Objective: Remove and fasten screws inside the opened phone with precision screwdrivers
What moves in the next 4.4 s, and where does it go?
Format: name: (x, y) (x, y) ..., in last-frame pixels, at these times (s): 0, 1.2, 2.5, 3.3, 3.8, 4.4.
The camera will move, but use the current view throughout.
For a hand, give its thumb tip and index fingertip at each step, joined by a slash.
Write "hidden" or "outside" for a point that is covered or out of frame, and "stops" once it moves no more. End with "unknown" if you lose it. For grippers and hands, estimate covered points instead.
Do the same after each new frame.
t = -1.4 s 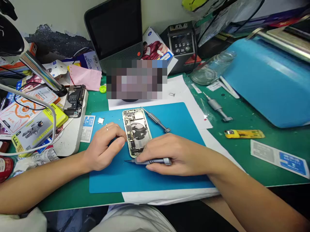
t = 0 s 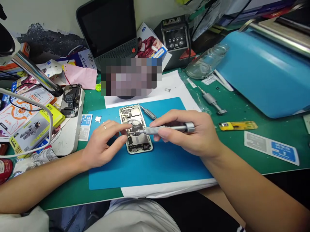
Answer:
grey precision screwdriver: (165, 130) (159, 129) (163, 129) (162, 128) (159, 126) (158, 123)
left hand: (126, 138)/(134, 128) (129, 138)/(132, 138) (130, 140)/(132, 137) (131, 140)/(132, 135) (130, 139)/(132, 139) (130, 139)/(133, 139)
right hand: (153, 130)/(150, 128) (151, 132)/(153, 124) (154, 132)/(160, 119) (153, 133)/(162, 115) (151, 131)/(158, 116) (149, 132)/(160, 107)

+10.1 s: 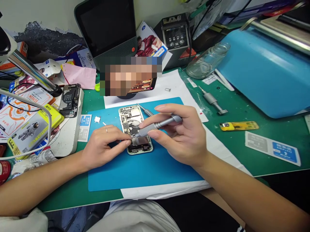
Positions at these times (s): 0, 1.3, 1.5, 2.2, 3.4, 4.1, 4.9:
grey precision screwdriver: (157, 126) (156, 128) (155, 128) (175, 119) (142, 143) (142, 143) (146, 139)
left hand: (130, 142)/(133, 141) (130, 142)/(133, 143) (131, 143)/(134, 143) (125, 137)/(121, 143) (131, 144)/(118, 147) (131, 145)/(118, 148) (138, 153)/(117, 148)
right hand: (148, 134)/(156, 112) (148, 134)/(152, 113) (147, 134)/(153, 112) (163, 124)/(178, 105) (137, 149)/(133, 145) (137, 148)/(131, 143) (141, 147)/(136, 132)

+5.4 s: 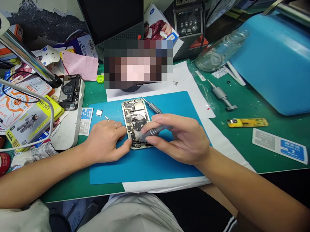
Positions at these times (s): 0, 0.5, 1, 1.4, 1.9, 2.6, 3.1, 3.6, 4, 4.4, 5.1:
left hand: (130, 139)/(119, 143) (135, 140)/(120, 141) (132, 138)/(120, 142) (140, 150)/(119, 142) (140, 148)/(119, 142) (140, 148)/(120, 141) (140, 148)/(120, 142) (140, 148)/(120, 142) (140, 149)/(119, 141) (140, 150)/(119, 142) (132, 142)/(120, 143)
right hand: (146, 139)/(149, 119) (146, 140)/(149, 118) (147, 139)/(153, 118) (148, 136)/(154, 115) (148, 136)/(153, 114) (147, 136)/(153, 113) (146, 136)/(152, 113) (146, 136)/(153, 113) (146, 136)/(153, 113) (146, 136)/(152, 114) (147, 138)/(149, 123)

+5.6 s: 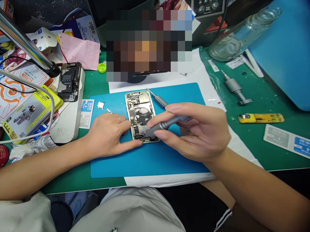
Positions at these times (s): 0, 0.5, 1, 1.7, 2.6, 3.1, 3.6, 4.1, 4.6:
grey precision screwdriver: (164, 125) (164, 125) (164, 126) (158, 128) (152, 132) (156, 140) (157, 139) (152, 139) hidden
left hand: (143, 143)/(122, 135) (143, 142)/(122, 136) (143, 143)/(122, 136) (137, 135)/(123, 136) (137, 134)/(125, 135) (136, 133)/(121, 136) stops
right hand: (154, 134)/(167, 107) (153, 133)/(164, 110) (153, 133)/(162, 110) (149, 134)/(151, 117) (146, 138)/(140, 131) (146, 145)/(138, 144) (151, 149)/(137, 143) (148, 148)/(134, 147) (148, 148)/(134, 144)

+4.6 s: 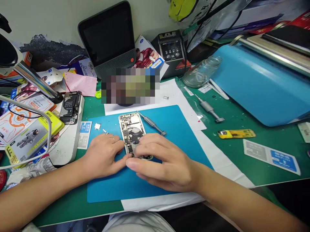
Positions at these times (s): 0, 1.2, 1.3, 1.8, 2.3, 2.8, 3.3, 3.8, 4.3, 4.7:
right hand: (140, 169)/(126, 165) (137, 169)/(125, 167) (142, 166)/(128, 165) (139, 170)/(127, 166) (141, 169)/(127, 165) (137, 169)/(125, 170) (136, 171)/(126, 165) (140, 172)/(128, 163) (143, 163)/(127, 163) (142, 165)/(129, 164)

